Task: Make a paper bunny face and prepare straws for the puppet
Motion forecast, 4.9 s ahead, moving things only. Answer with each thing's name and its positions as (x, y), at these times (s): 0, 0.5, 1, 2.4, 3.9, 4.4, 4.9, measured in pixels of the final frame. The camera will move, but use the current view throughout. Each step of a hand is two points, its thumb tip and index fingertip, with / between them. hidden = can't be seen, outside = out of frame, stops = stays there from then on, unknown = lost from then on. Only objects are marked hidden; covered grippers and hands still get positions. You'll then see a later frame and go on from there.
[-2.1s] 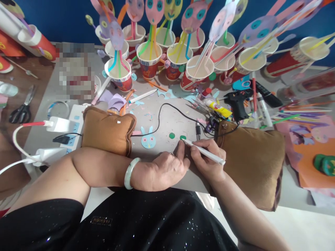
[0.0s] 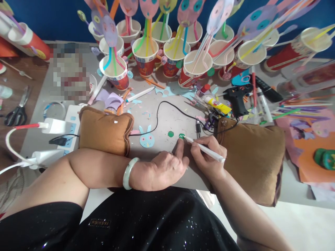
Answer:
white gel pen: (205, 149) (206, 150) (205, 150) (204, 149) (227, 150) (222, 147) (222, 150)
small green paper circle: (171, 134) (171, 134) (171, 134) (171, 134) (171, 134) (175, 137) (177, 139)
left hand: (181, 163)/(180, 155) (180, 163)/(181, 154) (180, 161)/(181, 153) (180, 160)/(184, 151) (175, 158)/(175, 154) (175, 156)/(178, 151) (178, 162)/(180, 158)
right hand: (193, 142)/(194, 144) (193, 143)/(195, 146) (193, 143)/(195, 146) (191, 142)/(192, 145) (211, 139)/(214, 138) (209, 139)/(212, 138) (207, 141)/(210, 141)

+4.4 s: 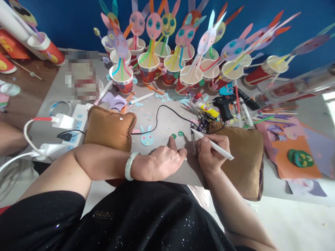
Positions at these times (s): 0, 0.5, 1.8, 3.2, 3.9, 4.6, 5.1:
white gel pen: (214, 145) (213, 147) (199, 147) (198, 149) stops
left hand: (173, 154)/(175, 150) (176, 158)/(177, 155) (179, 158)/(182, 152) stops
right hand: (202, 138)/(205, 138) (201, 140)/(203, 140) (188, 142)/(191, 141) (186, 144)/(189, 145) (184, 144)/(185, 141) (186, 143)/(187, 145) (185, 143)/(187, 144)

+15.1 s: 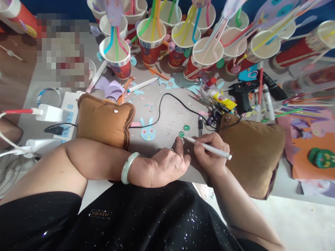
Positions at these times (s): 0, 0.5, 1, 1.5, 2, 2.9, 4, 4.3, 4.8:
white gel pen: (208, 147) (209, 146) (210, 144) (213, 142) (210, 141) stops
left hand: (177, 158)/(179, 153) (178, 157)/(177, 154) (178, 157)/(176, 154) (181, 153)/(180, 149) (186, 149)/(187, 139) (185, 149)/(189, 137) (183, 151)/(188, 140) (183, 150)/(187, 140) (182, 150)/(185, 141)
right hand: (196, 140)/(199, 143) (196, 139)/(199, 143) (198, 136)/(200, 139) (202, 134)/(204, 137) (199, 134)/(201, 138) (198, 134)/(200, 136) (198, 134)/(201, 138) stops

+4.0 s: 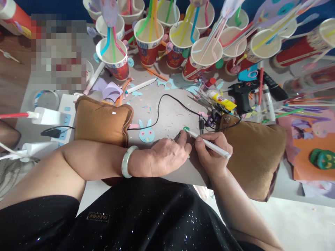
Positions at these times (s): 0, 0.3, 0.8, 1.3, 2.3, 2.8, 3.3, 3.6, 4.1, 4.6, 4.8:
white gel pen: (208, 144) (209, 143) (209, 143) (210, 145) (226, 146) (229, 146) (231, 143) (233, 141) (214, 140) (237, 144) (238, 151)
translucent pen cap: hidden hidden hidden hidden (196, 171) (190, 186) (192, 180) (189, 169) (190, 171) (192, 167) (192, 161)
left hand: (182, 153)/(187, 141) (182, 152)/(186, 141) (182, 151)/(184, 142) (181, 152)/(184, 143) (193, 161)/(187, 156) (194, 189)/(184, 174) (196, 187)/(181, 172) (194, 177)/(176, 171) (194, 179)/(176, 171) (197, 176)/(179, 175) (198, 170)/(180, 171)
right hand: (197, 136)/(200, 140) (197, 136)/(200, 139) (198, 136)/(201, 139) (198, 137)/(202, 141) (213, 136)/(217, 140) (217, 134)/(220, 137) unknown

